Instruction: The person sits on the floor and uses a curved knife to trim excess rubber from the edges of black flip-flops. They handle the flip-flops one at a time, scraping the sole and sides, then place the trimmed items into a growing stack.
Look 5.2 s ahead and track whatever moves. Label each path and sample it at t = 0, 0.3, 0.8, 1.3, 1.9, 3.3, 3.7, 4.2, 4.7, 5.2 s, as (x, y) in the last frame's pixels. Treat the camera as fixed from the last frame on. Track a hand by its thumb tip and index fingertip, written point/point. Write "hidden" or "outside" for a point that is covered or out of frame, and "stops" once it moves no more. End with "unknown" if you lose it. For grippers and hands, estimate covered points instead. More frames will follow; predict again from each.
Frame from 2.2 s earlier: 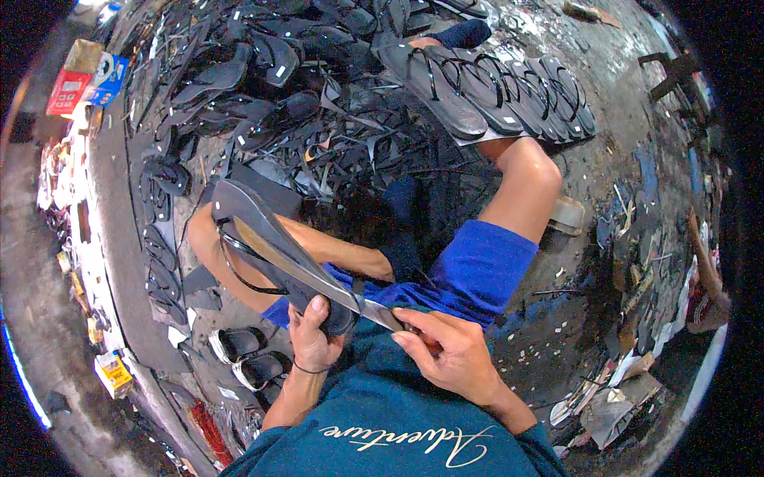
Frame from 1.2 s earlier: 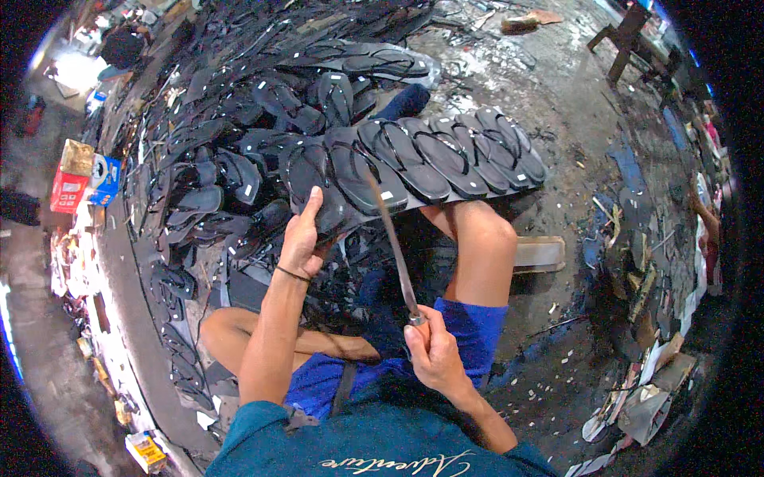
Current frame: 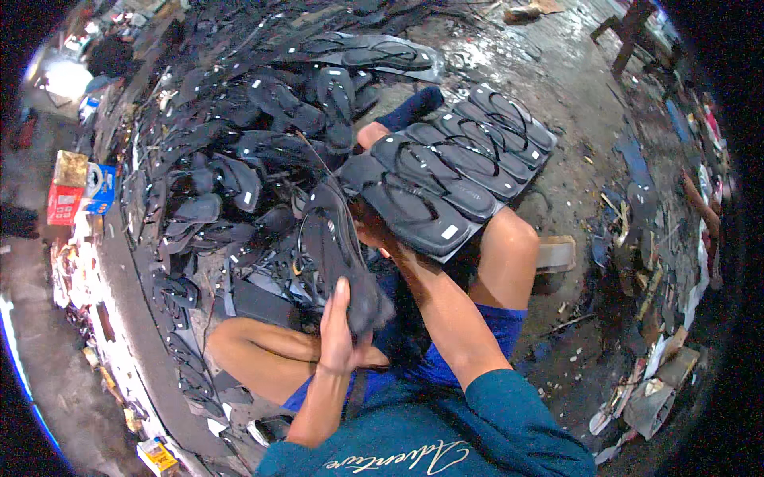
long curved knife: (334, 181) (329, 260) (330, 394) (262, 320) (336, 250) (352, 397) (367, 431) (309, 440) (293, 325) (386, 380)
black flip-flop: (343, 253) (276, 316) (281, 351) (276, 356) (287, 398) (274, 432) (310, 445) (334, 457) (277, 401) (280, 357)
left hand: (341, 281)/(364, 276) (289, 344)/(312, 335) (298, 382)/(311, 374) (287, 382)/(317, 382) (224, 351)/(228, 339) (258, 411)/(250, 375) (315, 445)/(312, 421) (347, 463)/(345, 440) outside (269, 354)/(291, 330)
right hand: (350, 208)/(353, 203) (360, 288)/(352, 270) (398, 417)/(390, 397) (323, 340)/(314, 317) (370, 354)/(371, 333) (423, 417)/(419, 399) (449, 439)/(440, 419) (383, 452)/(374, 429) (370, 412)/(348, 377) (434, 414)/(437, 396)

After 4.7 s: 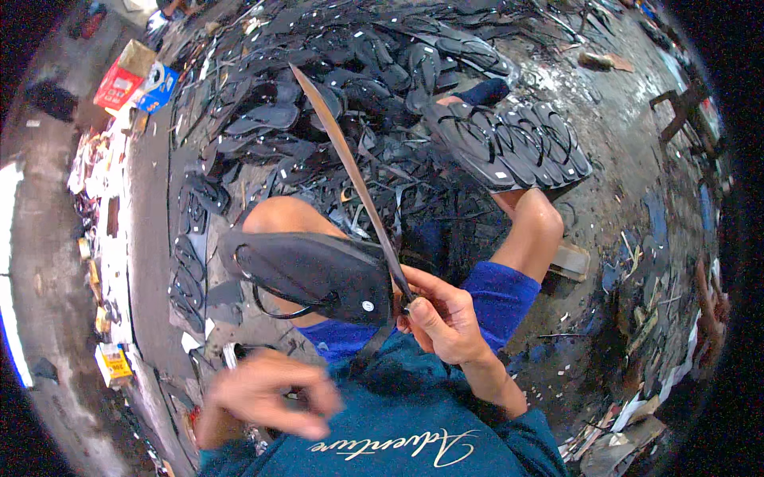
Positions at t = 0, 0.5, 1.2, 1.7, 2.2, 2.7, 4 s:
long curved knife: (364, 197) (411, 303) (352, 233) (355, 247) (360, 307) (336, 289) (373, 282)
black flip-flop: (310, 277) (321, 241) (323, 279) (306, 304) (311, 319) (322, 332) (311, 241)
left hand: (322, 413)/(328, 383) (319, 230)/(343, 222) (333, 309)/(347, 292) (261, 235)/(280, 228) (270, 250)/(288, 246) (310, 287)/(321, 277) (304, 234)/(337, 230)
right hand: (408, 304)/(391, 270) (447, 352)/(455, 332) (389, 286)/(393, 269) (407, 310)/(417, 279) (414, 343)/(419, 325) (413, 327)/(416, 297) (421, 332)/(433, 307)

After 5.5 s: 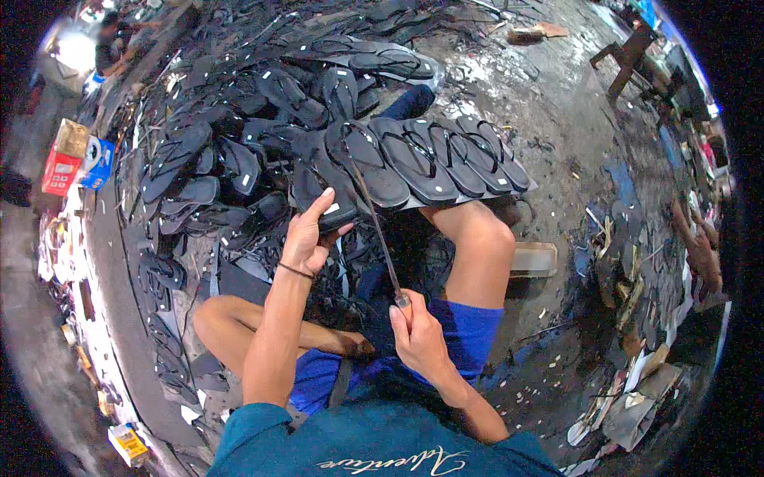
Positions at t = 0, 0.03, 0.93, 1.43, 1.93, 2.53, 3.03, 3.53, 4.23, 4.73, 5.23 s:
long curved knife: (380, 233) (378, 233) (334, 176) (474, 209) (506, 284) (477, 296) (474, 286) (482, 313) (319, 374) (258, 278) (339, 404)
black flip-flop: (322, 185) (323, 186) (333, 205) (226, 234) (324, 369) (338, 348) (343, 349) (325, 336) (276, 397) (250, 397) (279, 432)
left hand: (328, 193)/(335, 198) (328, 193)/(335, 199) (334, 231)/(341, 231) (210, 319)/(180, 299) (262, 347)/(244, 320) (285, 311)/(287, 303) (295, 306)/(300, 299) (272, 293)/(280, 283) (229, 348)/(235, 327) (210, 350)/(207, 309) (289, 416)/(284, 385)
right hand: (398, 313)/(407, 292) (395, 309)/(404, 291) (340, 208)/(349, 220) (485, 250)/(471, 233) (503, 308)/(497, 309) (470, 334)/(478, 319) (475, 332)/(480, 314) (486, 359)/(495, 336) (378, 406)/(374, 386) (328, 337)/(321, 311) (420, 420)/(413, 399)

